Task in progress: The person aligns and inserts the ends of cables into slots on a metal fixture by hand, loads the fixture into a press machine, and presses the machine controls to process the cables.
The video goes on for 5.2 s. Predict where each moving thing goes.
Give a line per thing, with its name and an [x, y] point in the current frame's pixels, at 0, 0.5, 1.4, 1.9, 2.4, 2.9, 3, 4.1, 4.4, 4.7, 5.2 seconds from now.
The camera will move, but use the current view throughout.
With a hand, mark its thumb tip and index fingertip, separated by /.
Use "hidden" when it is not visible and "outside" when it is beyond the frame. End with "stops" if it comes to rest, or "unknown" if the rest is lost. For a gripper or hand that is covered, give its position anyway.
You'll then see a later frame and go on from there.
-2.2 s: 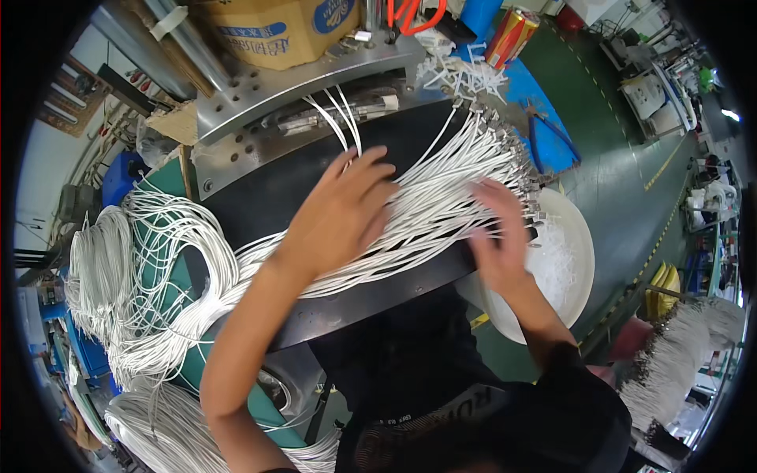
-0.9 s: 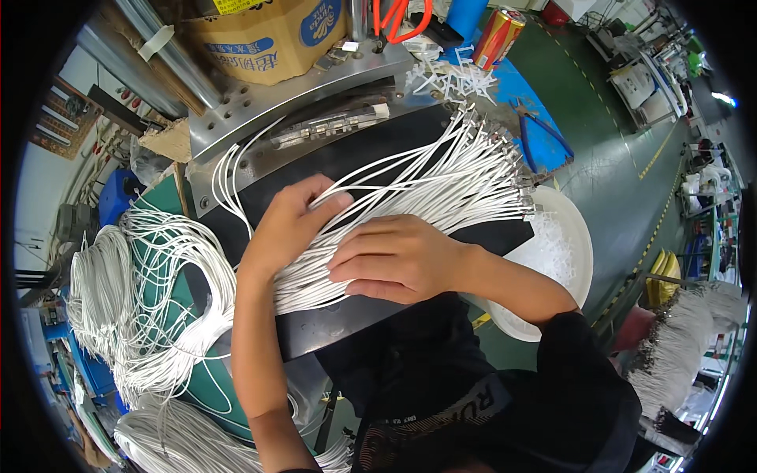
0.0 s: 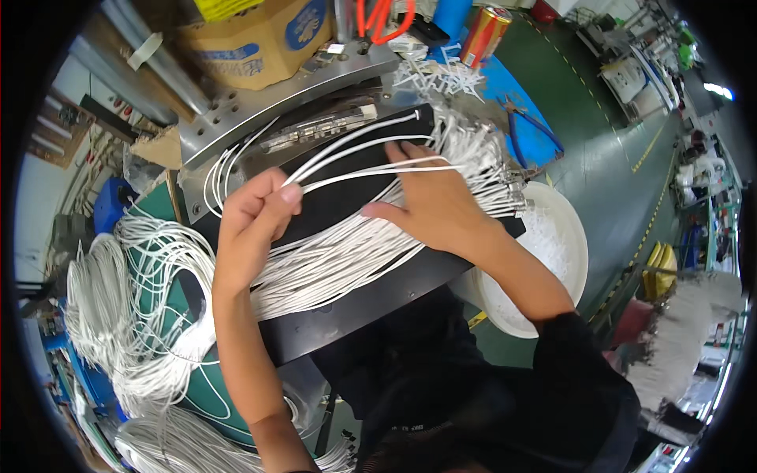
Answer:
slotted metal fixture bar: [322, 127] [322, 127] [321, 150] [318, 147] [311, 156] [321, 145] [324, 141] [327, 150] [323, 156] [330, 170] [330, 170]
bunch of four white cables: [310, 177] [318, 277] [363, 277] [365, 277] [368, 276] [371, 268] [371, 266] [373, 266] stops
left hand: [299, 183]/[295, 211] [331, 206]/[350, 213] [343, 200]/[346, 204] [340, 198]/[345, 201] [324, 178]/[334, 199] [306, 165]/[321, 177] [300, 167]/[319, 180] [295, 168]/[308, 193] [290, 164]/[306, 189] [279, 125]/[252, 113] [281, 115]/[270, 119]
right hand: [378, 190]/[388, 152] [302, 290]/[285, 313] [332, 152]/[334, 156] [333, 142]/[328, 144] [331, 151]/[325, 151] [337, 140]/[332, 143] [341, 136]/[335, 138] [341, 144]/[334, 143] [340, 166]/[333, 157] [328, 152]/[331, 134] [310, 38]/[314, 31]

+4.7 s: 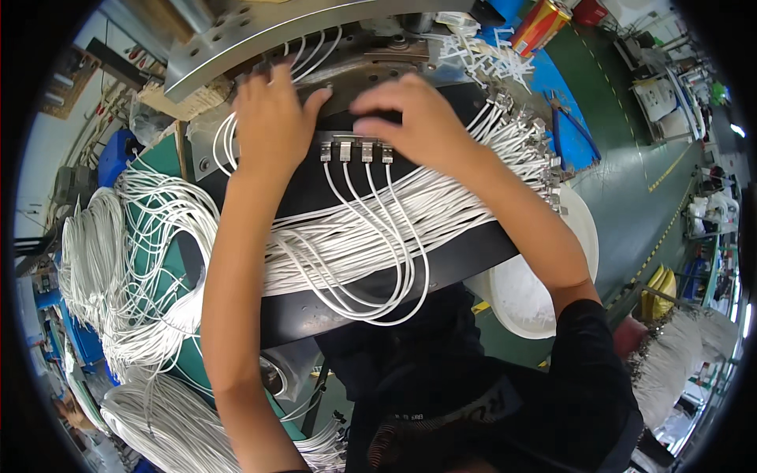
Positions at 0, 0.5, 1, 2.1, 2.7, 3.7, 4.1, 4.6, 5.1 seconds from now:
slotted metal fixture bar: [358, 140] [358, 140] [358, 140] [353, 124] hidden hidden hidden hidden hidden
bunch of four white cables: [400, 260] [400, 260] [400, 260] [402, 252] [379, 149] [364, 154] [370, 157] [370, 148] [370, 148]
left hand: [314, 83]/[286, 66] [317, 73]/[304, 76] [140, 200]/[125, 190] [334, 129]/[303, 114] [285, 35]/[266, 25] [274, 34]/[262, 17] [297, 50]/[285, 33] [302, 116]/[283, 77] [299, 338]/[278, 292]
right hand: [365, 120]/[370, 102] outside [403, 82]/[406, 64] [374, 134]/[385, 115] [342, 16]/[343, 10] outside [348, 31]/[345, 16] [400, 70]/[388, 46] [493, 252]/[508, 235]

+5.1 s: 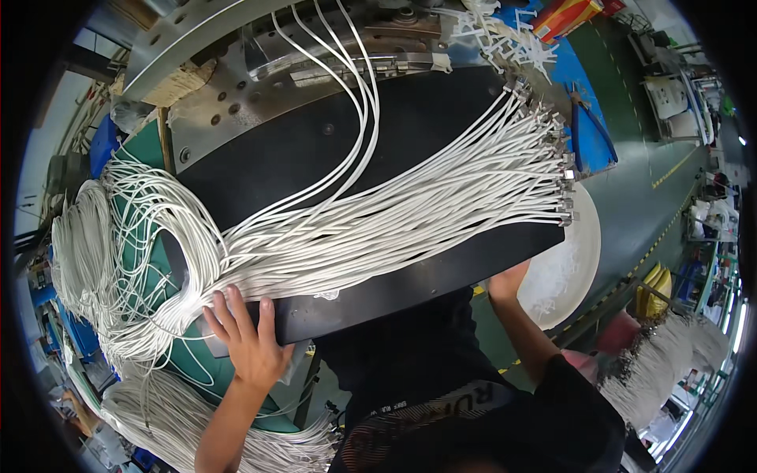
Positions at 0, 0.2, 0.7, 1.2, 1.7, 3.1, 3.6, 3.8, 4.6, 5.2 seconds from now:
slotted metal fixture bar: [370, 66] [370, 66] [370, 66] [370, 66] [370, 66] [370, 66] [370, 66] [370, 66] [348, 105] [350, 89]
bunch of four white cables: [364, 142] [364, 142] [364, 142] [250, 184] [208, 133] stops
bunch of four white cables: hidden hidden hidden hidden [383, 173] [351, 275] [388, 295] [394, 281] [396, 266] [395, 256]
left hand: [289, 336]/[264, 294] [288, 336]/[262, 292] [308, 330]/[284, 287] [246, 147]/[236, 131] [373, 198]/[356, 181] [398, 205]/[397, 217] [420, 240]/[429, 234] [397, 185]/[408, 187] [382, 172]/[376, 178] [365, 152]/[366, 157]
right hand: [494, 248]/[511, 230] [492, 248]/[508, 232] [526, 239]/[535, 224] [482, 154]/[492, 124] [514, 155]/[518, 126] [324, 304]/[300, 306] [461, 122]/[415, 99] [367, 113]/[338, 110] [362, 107]/[358, 110] [371, 94]/[363, 96]

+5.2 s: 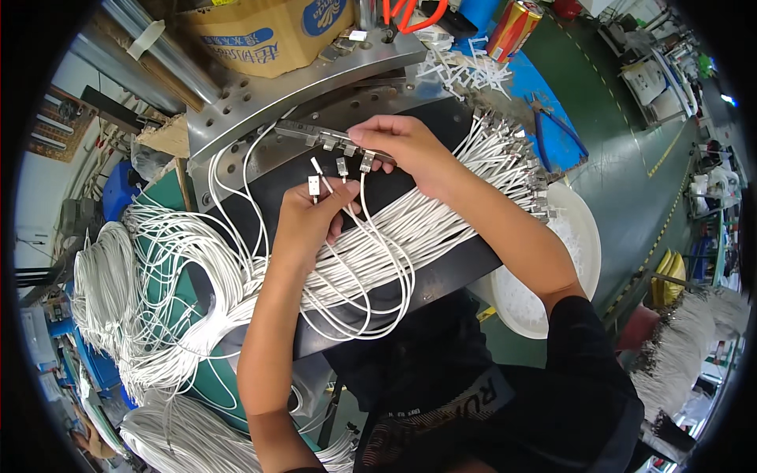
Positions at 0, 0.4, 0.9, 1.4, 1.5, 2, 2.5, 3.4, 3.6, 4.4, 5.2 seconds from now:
slotted metal fixture bar: [336, 140] [334, 146] [340, 143] [338, 147] [338, 149] [335, 152] [337, 155] [347, 147] [346, 143] [348, 167] [348, 167]
left hand: [355, 188]/[357, 193] [355, 193]/[357, 198] [330, 166]/[342, 187] [342, 178]/[340, 207] [337, 172]/[340, 201] [338, 174]/[340, 207] [339, 173]/[344, 206] [320, 174]/[323, 177] [318, 173]/[320, 177] [302, 110]/[289, 120] [233, 225]/[228, 211]
right hand: [354, 141]/[348, 143] [354, 143]/[348, 144] [359, 138]/[351, 141] [359, 140]/[352, 143] [358, 141]/[351, 144] [358, 146]/[351, 146] [359, 145]/[350, 147] [365, 140]/[359, 141] [366, 137]/[360, 136] [326, 27]/[320, 28] [368, 103]/[364, 104]

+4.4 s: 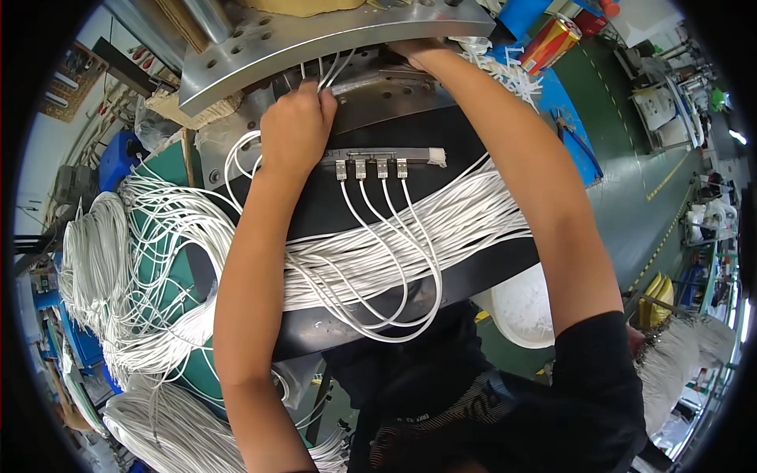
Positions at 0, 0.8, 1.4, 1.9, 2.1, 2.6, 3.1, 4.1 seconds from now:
slotted metal fixture bar: [378, 156] [378, 156] [362, 155] hidden hidden hidden hidden hidden
bunch of four white cables: [420, 272] [420, 272] [418, 266] [369, 174] [376, 173] [377, 174] [243, 161] [243, 161]
left hand: [327, 93]/[311, 102] [241, 207]/[237, 192] [333, 170]/[316, 156] [267, 57]/[257, 42] [272, 63]/[258, 46] [336, 72]/[323, 46] [316, 342]/[299, 292] [316, 349]/[295, 298]
right hand: [359, 12]/[351, 12] [398, 94]/[392, 95] [386, 166]/[392, 146] [357, 25]/[356, 17] [359, 19]/[361, 14] [328, 69]/[336, 45] [607, 180]/[607, 159] [503, 258]/[517, 242]

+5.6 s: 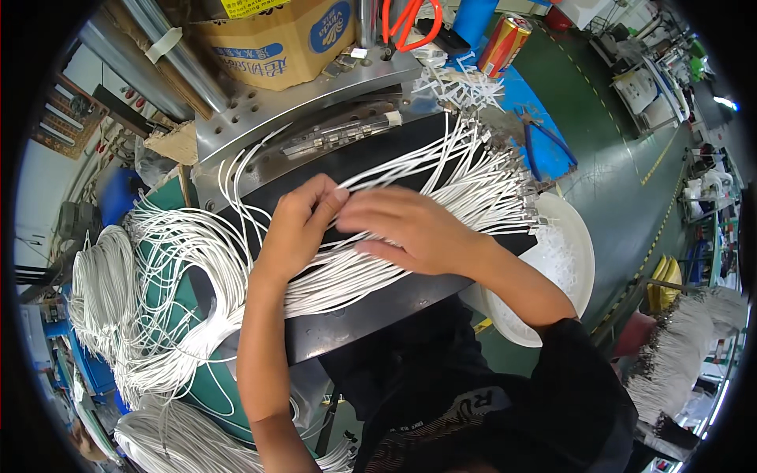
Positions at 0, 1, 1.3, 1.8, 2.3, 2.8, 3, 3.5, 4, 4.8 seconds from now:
slotted metal fixture bar: [343, 132] [343, 132] [343, 132] [343, 132] [331, 137] [335, 153] [335, 154] [329, 153] [328, 153] [338, 162]
bunch of four white cables: [361, 181] [357, 170] [376, 193] [346, 276] [390, 262] [391, 278] [391, 278] [390, 280] [392, 281] [399, 272]
left hand: [343, 195]/[336, 202] [345, 185]/[344, 187] [359, 201]/[361, 208] [362, 209]/[370, 218] [341, 186]/[346, 190] [350, 197]/[357, 200] [347, 193]/[353, 197] [349, 190]/[353, 202] [338, 183]/[349, 204] [326, 174]/[339, 189]
right hand: [367, 254]/[352, 237] [394, 233]/[392, 203] [409, 171]/[426, 129] [330, 308]/[317, 323] [349, 129]/[352, 106] [344, 153]/[346, 151] [341, 168]/[346, 157] [344, 150]/[337, 153] [344, 154]/[336, 155] [353, 162]/[345, 160]

